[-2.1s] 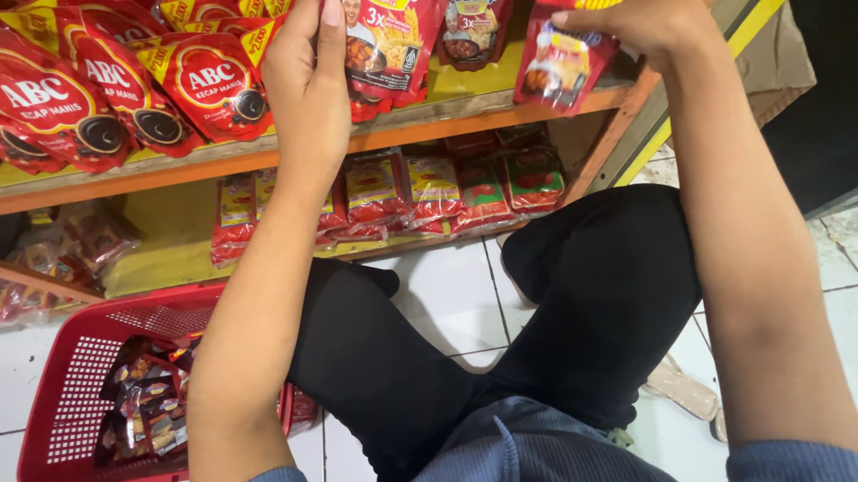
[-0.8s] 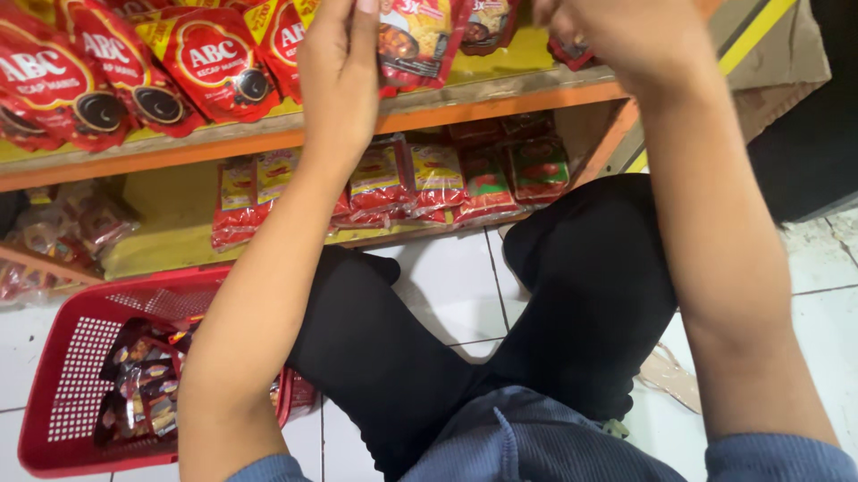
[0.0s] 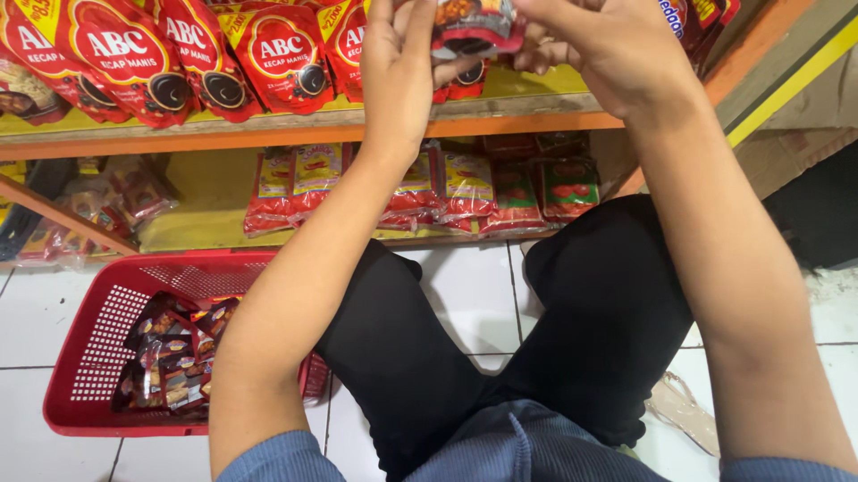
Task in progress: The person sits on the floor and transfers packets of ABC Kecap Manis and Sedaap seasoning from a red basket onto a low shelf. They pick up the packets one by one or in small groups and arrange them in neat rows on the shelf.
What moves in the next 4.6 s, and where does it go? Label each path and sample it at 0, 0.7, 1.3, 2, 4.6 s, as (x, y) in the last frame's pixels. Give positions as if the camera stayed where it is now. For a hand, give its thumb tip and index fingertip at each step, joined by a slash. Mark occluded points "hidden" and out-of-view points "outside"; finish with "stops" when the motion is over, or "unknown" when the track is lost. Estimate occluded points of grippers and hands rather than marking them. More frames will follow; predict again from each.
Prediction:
dark red Sedaap pouch: (476, 29) (480, 20) (509, 45) (544, 44) hidden
left hand: outside (430, 1)/(442, 3) (468, 17)/(469, 13) (473, 28)/(475, 25) (462, 20)/(474, 37)
right hand: (521, 8)/(516, 15) (520, 29)/(525, 12) outside/(566, 21) (543, 59)/(562, 31) outside/(564, 28)

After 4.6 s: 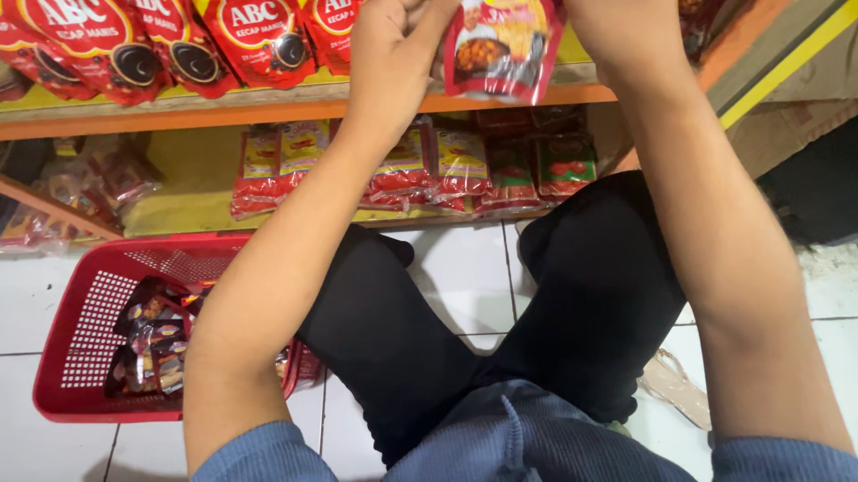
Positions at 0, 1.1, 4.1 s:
dark red Sedaap pouch: (500, 48) (527, 36) hidden
left hand: outside/(462, 14) outside outside/(419, 0)
right hand: outside/(556, 3) outside/(554, 15) outside

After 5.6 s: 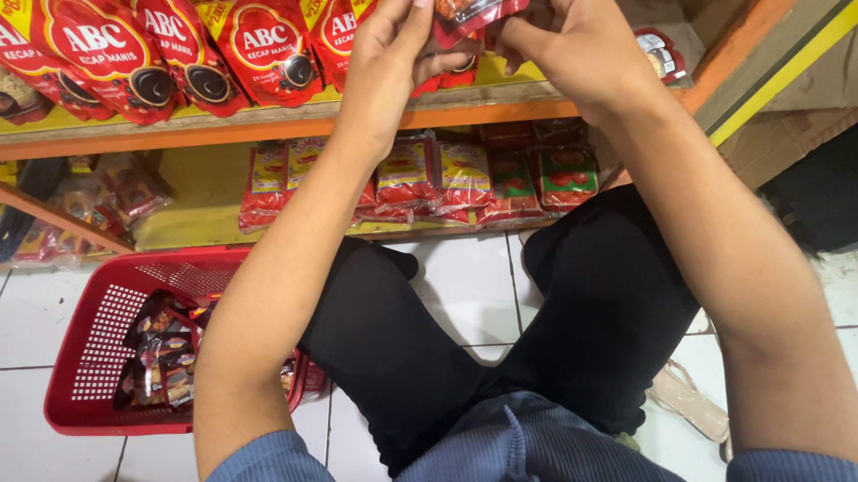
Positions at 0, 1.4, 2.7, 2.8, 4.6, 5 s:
dark red Sedaap pouch: (476, 17) (511, 23) (526, 20) (522, 15) hidden hidden
dark red Sedaap pouch: (657, 56) (657, 56) (657, 56) (657, 56) (487, 57) (470, 67)
left hand: outside (466, 21)/outside (470, 38)/(485, 38) (475, 40)/(489, 41) (473, 17)/(469, 5) (456, 9)/(456, 11)
right hand: (494, 25)/(487, 14) outside (507, 42)/(534, 12) (507, 34)/(532, 4) unknown

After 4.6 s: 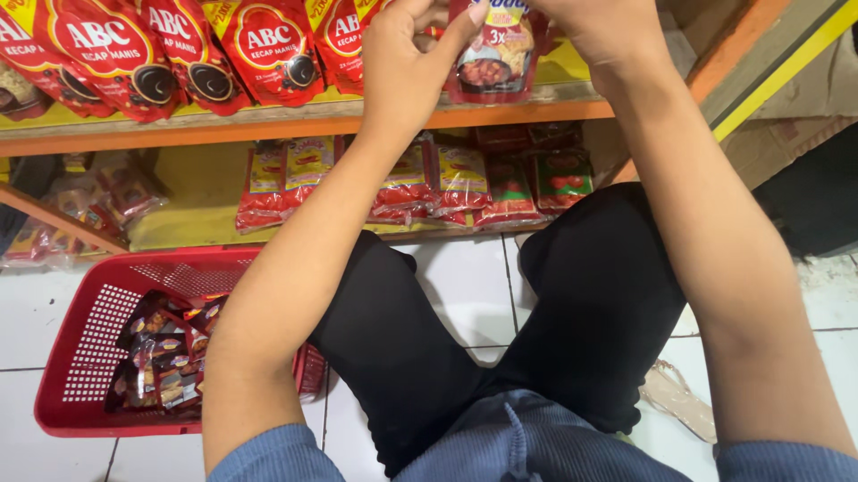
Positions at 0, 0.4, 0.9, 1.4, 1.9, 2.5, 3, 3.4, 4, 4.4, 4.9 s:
dark red Sedaap pouch: (493, 54) (477, 63) (521, 40) (517, 29) (518, 25) hidden hidden hidden hidden hidden hidden
left hand: (479, 14)/(474, 3) (462, 6)/(461, 9) (448, 11)/outside (457, 20)/outside (461, 24)/(464, 4) unknown

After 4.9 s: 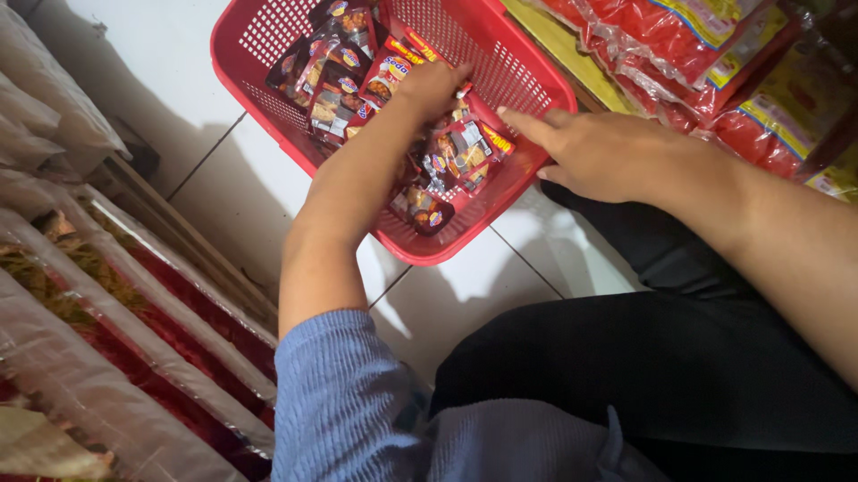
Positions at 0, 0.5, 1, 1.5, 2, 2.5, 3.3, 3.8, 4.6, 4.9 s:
bunch of Sedaap pouches: hidden hidden hidden (506, 83) (508, 82) (496, 86) (481, 116) (489, 117) (496, 124) (500, 110)
left hand: (456, 104)/(463, 75) (459, 104)/(471, 96) (444, 89)/(445, 88) (499, 52)/(485, 38) (400, 63)/(381, 40) (418, 104)/(396, 32) (418, 94)/(383, 37) (418, 105)/(386, 53) (423, 112)/(423, 76) (420, 91)/(432, 78)
right hand: (543, 177)/(504, 111) (539, 118)/(488, 64) (516, 107)/(487, 46) (480, 109)/(499, 35) (506, 94)/(503, 66) (491, 100)/(484, 74) (487, 129)/(477, 109) (493, 133)/(485, 115) (502, 135)/(493, 120) (500, 121)/(496, 99)

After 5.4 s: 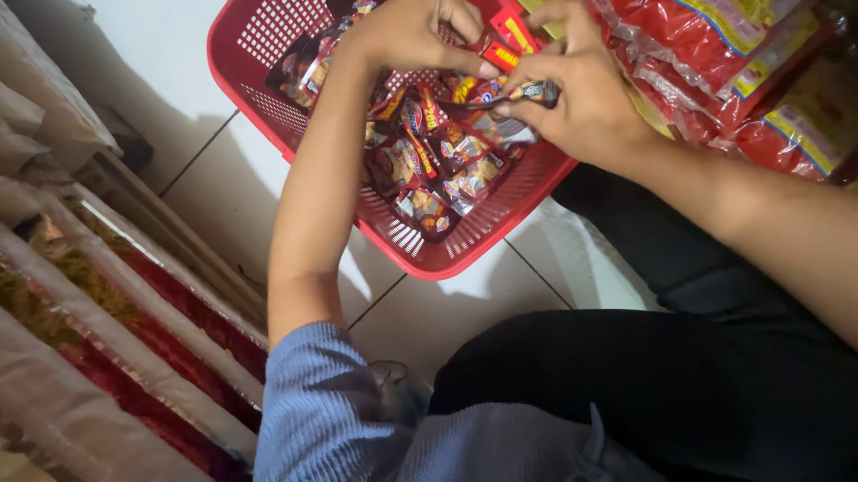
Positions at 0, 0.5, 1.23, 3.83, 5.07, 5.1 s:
bunch of Sedaap pouches: (516, 96) (523, 121) (493, 142) hidden outside outside
left hand: (480, 74)/(468, 66) (407, 133)/(412, 95) (396, 94)/(404, 76) outside unknown
right hand: (507, 114)/(515, 92) (530, 117)/(530, 78) (501, 144)/(499, 104) unknown

